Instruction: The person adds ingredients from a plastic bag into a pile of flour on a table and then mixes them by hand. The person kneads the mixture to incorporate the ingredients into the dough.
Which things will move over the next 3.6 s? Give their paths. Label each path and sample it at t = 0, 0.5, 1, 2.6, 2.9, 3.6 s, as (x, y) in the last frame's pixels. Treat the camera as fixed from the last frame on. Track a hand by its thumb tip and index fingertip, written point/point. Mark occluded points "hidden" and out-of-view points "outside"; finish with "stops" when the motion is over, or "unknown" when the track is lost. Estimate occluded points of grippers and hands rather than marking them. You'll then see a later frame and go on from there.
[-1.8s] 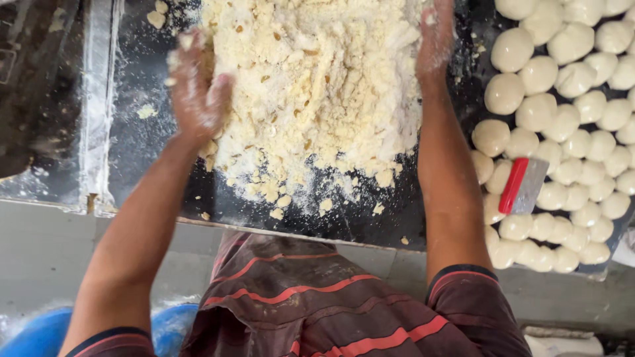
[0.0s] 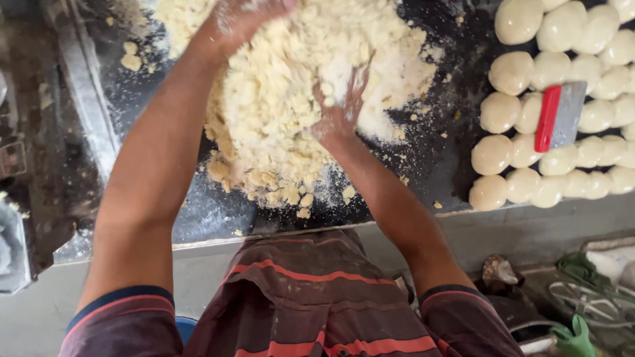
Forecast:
pile of crumbly flour dough: (303, 94) (294, 94) (293, 71) (290, 80) stops
left hand: (295, 21)/outside (299, 27)/outside (224, 124)/(166, 96) outside outside (276, 21)/outside
right hand: (313, 116)/(331, 68) (342, 38)/outside outside (288, 160)/(302, 120) (294, 119)/(298, 74) (325, 25)/outside

